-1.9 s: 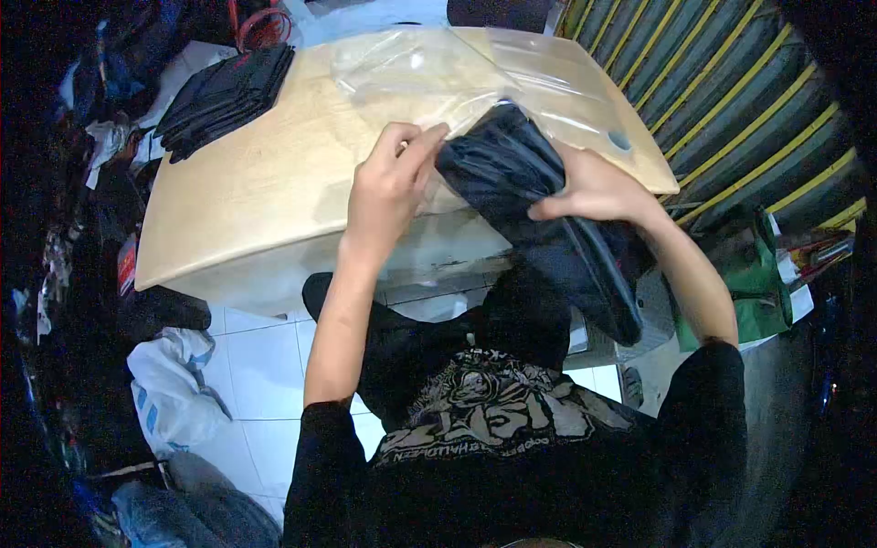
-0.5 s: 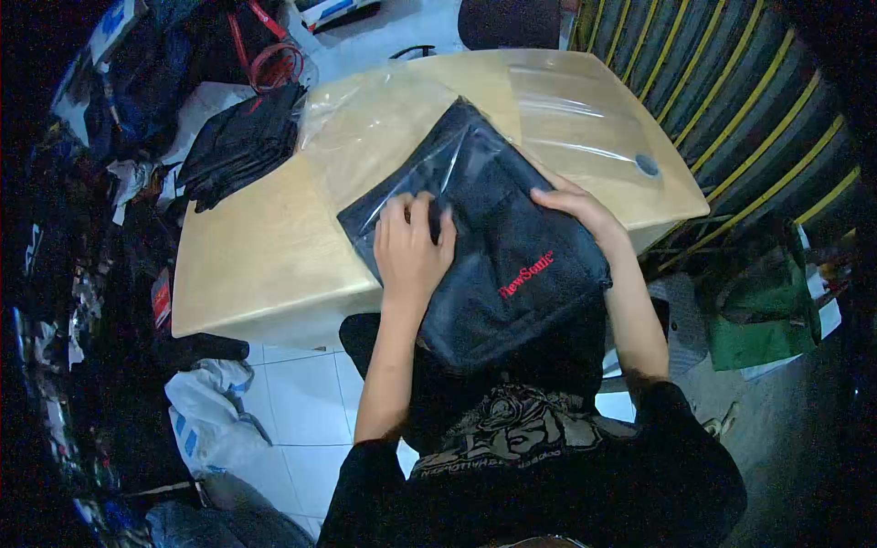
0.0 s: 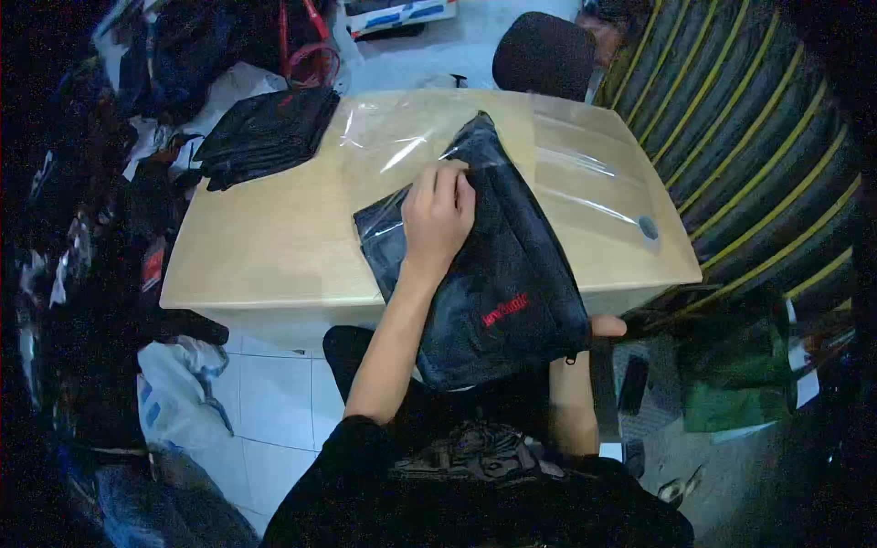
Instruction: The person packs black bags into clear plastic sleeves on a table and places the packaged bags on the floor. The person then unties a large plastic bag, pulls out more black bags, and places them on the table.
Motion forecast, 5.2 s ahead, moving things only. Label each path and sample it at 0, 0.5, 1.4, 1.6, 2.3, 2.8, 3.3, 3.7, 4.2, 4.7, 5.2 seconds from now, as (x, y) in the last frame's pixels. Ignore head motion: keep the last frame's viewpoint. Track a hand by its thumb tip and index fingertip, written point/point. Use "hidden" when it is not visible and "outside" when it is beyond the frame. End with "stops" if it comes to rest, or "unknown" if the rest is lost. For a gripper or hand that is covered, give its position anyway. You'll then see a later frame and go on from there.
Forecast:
black ViewSonic bag: (480, 260) (468, 253) (446, 192) (454, 196) (451, 189) (445, 215) stops
clear plastic sleeve: (411, 164) (417, 167) (441, 180) (459, 203) (457, 241) (447, 243) (447, 243) (447, 243) (447, 243) (445, 245) (451, 267)
left hand: (461, 177)/(461, 168) (448, 163)/(448, 154) (514, 196)/(522, 185) (537, 256)/(551, 234) (422, 189)/(411, 173) (430, 147)/(411, 131) (423, 133)/(403, 129) (423, 209)/(408, 180) (416, 352)/(372, 317) (400, 340)/(391, 330) (388, 377)/(382, 358)
right hand: (610, 252)/(557, 211) (536, 299)/(520, 292) (510, 204)/(499, 208) (532, 212)/(500, 206) (529, 384)/(498, 354) (456, 144)/(461, 127) (440, 129)/(447, 124) (477, 205)/(476, 174) (548, 310)/(555, 273) (550, 309)/(550, 304) (560, 350)/(559, 347)

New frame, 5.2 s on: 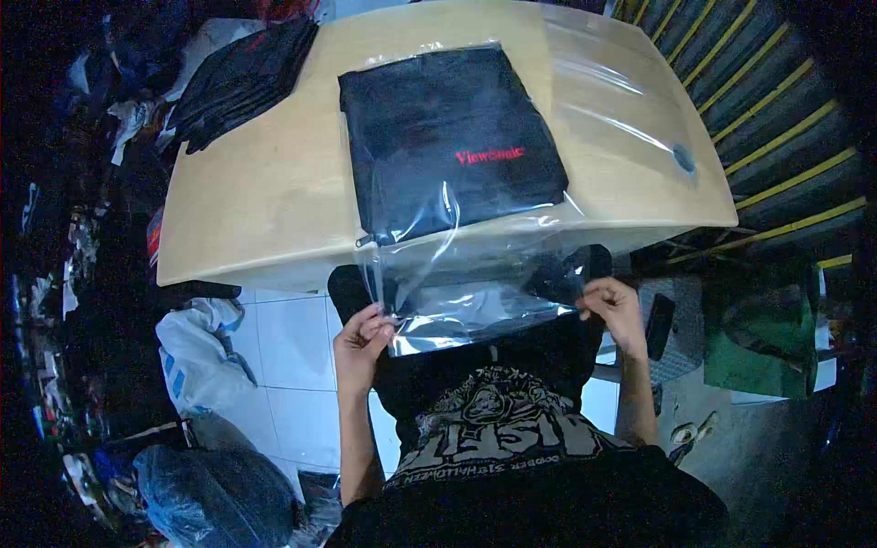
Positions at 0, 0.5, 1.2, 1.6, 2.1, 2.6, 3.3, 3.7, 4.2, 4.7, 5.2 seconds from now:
black ViewSonic bag: (447, 140) (447, 140) (447, 140) (447, 140) (447, 140) (447, 140) (447, 140) (447, 140) (459, 164) (455, 158) (449, 186)
clear plastic sleeve: (459, 195) (463, 200) (467, 209) (468, 214) (472, 216) (473, 218) (472, 222) (469, 221) (473, 237) (469, 213) (457, 228)
left hand: (391, 329)/(384, 307) (395, 319)/(403, 317) (399, 332)/(406, 326) (399, 334)/(408, 329) (394, 333)/(402, 330) (400, 337)/(409, 332) (399, 343)/(407, 339) (388, 339)/(396, 333) (397, 360)/(403, 354) (403, 260)/(403, 254) (394, 304)/(392, 296)
right hand: (585, 294)/(584, 289) (586, 322)/(591, 308) (621, 318)/(628, 321) (622, 305)/(626, 297) (622, 328)/(627, 324) (635, 302)/(637, 317) (636, 315)/(640, 308) (624, 325)/(629, 314) (613, 362)/(621, 365) (519, 249)/(531, 174) (567, 265)/(561, 264)

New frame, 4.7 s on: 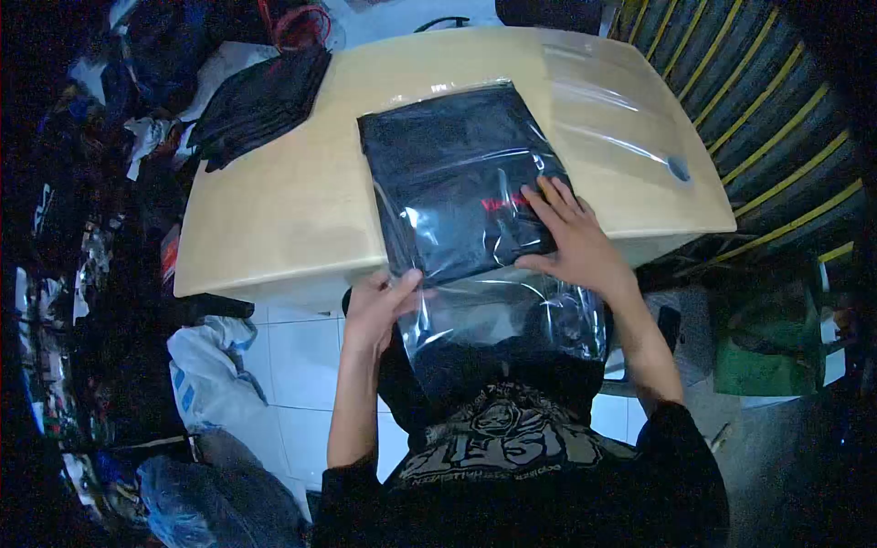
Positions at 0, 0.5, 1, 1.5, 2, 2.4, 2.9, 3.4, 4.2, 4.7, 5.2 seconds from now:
black ViewSonic bag: (463, 181) (458, 206) (451, 210) (404, 239) (280, 440) (377, 474) outside outside hidden hidden hidden
clear plastic sleeve: (477, 230) (465, 243) (460, 245) (413, 271) (309, 454) (385, 461) outside outside hidden hidden hidden
clear plastic sleeve: (611, 99) (611, 99) (611, 99) (611, 99) (611, 99) (611, 99) (611, 99) (611, 99) (611, 99) (611, 108) (594, 165)
left hand: (416, 271)/(416, 268) (407, 314)/(405, 308) (400, 326)/(405, 331) (360, 371)/(364, 375) (292, 497)/(298, 494) (358, 498)/(366, 496) outside (374, 484)/(375, 481) (566, 229)/(572, 219) (586, 140)/(593, 131) (457, 231)/(457, 172)
right hand: (523, 261)/(532, 191) (569, 274)/(564, 275) (557, 286)/(550, 298) (518, 302)/(514, 315) (339, 402)/(346, 407) (371, 420)/(374, 421) (360, 397)/(363, 401) (379, 374)/(379, 379) (627, 173)/(628, 161) (649, 173)/(650, 166) (744, 128)/(732, 102)

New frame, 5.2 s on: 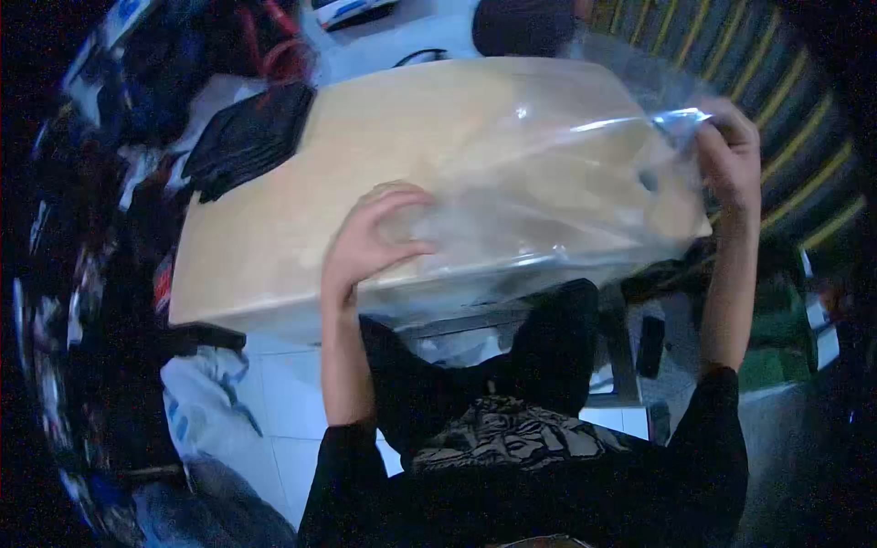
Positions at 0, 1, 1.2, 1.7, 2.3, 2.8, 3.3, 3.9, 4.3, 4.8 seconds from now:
clear plastic sleeve: (562, 185) (428, 193) (422, 184) (417, 182) (401, 204) (376, 204) (363, 200) (386, 177) (408, 195) (388, 196)
left hand: (432, 253)/(430, 200) (344, 253)/(340, 249) (348, 250)/(336, 248) (344, 240)/(310, 233) (438, 172)/(432, 168) (283, 114)/(315, 97) (303, 83)/(340, 78) (305, 83)/(344, 68) (315, 132)/(344, 101) (257, 134)/(258, 113)
right hand: (690, 129)/(677, 107) (416, 297)/(414, 264) (436, 270)/(433, 258) (423, 208)/(419, 207) (423, 214)/(412, 199) (496, 306)/(485, 292) (440, 370)/(424, 347) (430, 284)/(433, 247) (429, 133)/(422, 120) (458, 49)/(462, 42)

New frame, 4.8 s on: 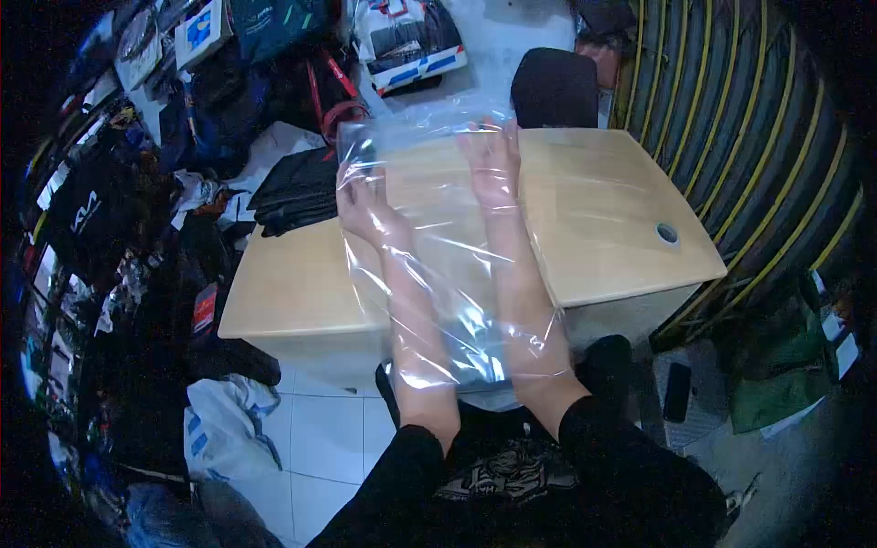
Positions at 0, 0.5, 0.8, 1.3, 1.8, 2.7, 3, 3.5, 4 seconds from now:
clear plastic sleeve: (445, 247) (448, 254) (455, 259) (490, 271) (499, 237) (498, 220) (491, 224) (480, 223) (480, 223)
left hand: (347, 177)/(346, 160) (393, 133)/(377, 122) (396, 143)/(406, 137) (433, 148)/(437, 145) (512, 278)/(509, 268) (497, 240)/(509, 243) (475, 282)/(472, 259) (366, 312)/(381, 302) (300, 282)/(307, 274)
right hand: (506, 125)/(507, 117) (502, 141)/(525, 133) (499, 155)/(520, 143) (497, 223)/(515, 209) (471, 221)/(483, 195) (494, 265)/(484, 257) (518, 295)/(502, 277) (334, 202)/(323, 167) (328, 193)/(322, 185)

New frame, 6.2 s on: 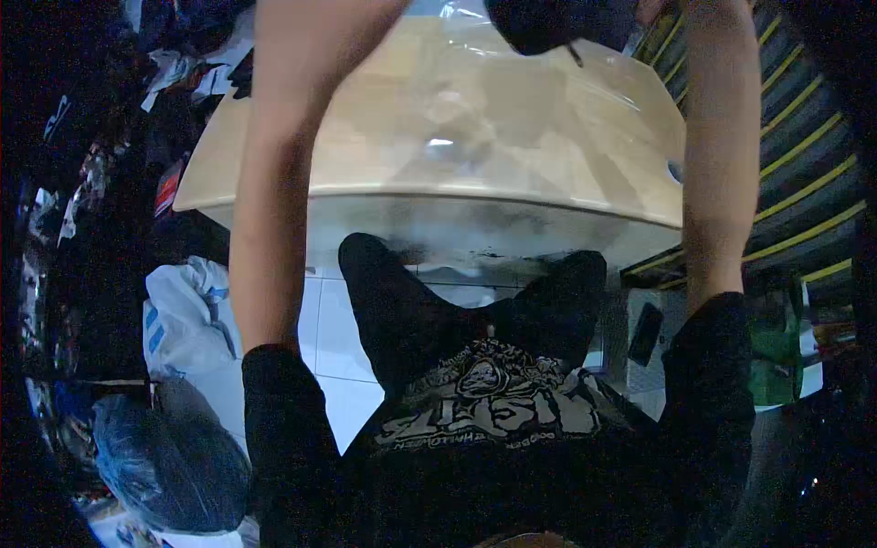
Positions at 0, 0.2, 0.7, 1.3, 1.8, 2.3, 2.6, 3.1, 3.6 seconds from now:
clear plastic sleeve: (473, 110) (473, 110) (488, 115) (496, 108) (496, 107) (501, 103) (504, 98) (462, 85) (447, 84)
black ViewSonic bag: (562, 21) (711, 90) (635, 205) (570, 267) (523, 244) (584, 238) (612, 220) (561, 188) (530, 184)
left hand: outside (417, 171)/(440, 131) (459, 139)/(454, 135) (488, 145)/(480, 136) (474, 122)/(475, 112) (498, 133)/(494, 122) (523, 134)/(522, 123) (522, 152)/(520, 143) (487, 169)/(488, 143)

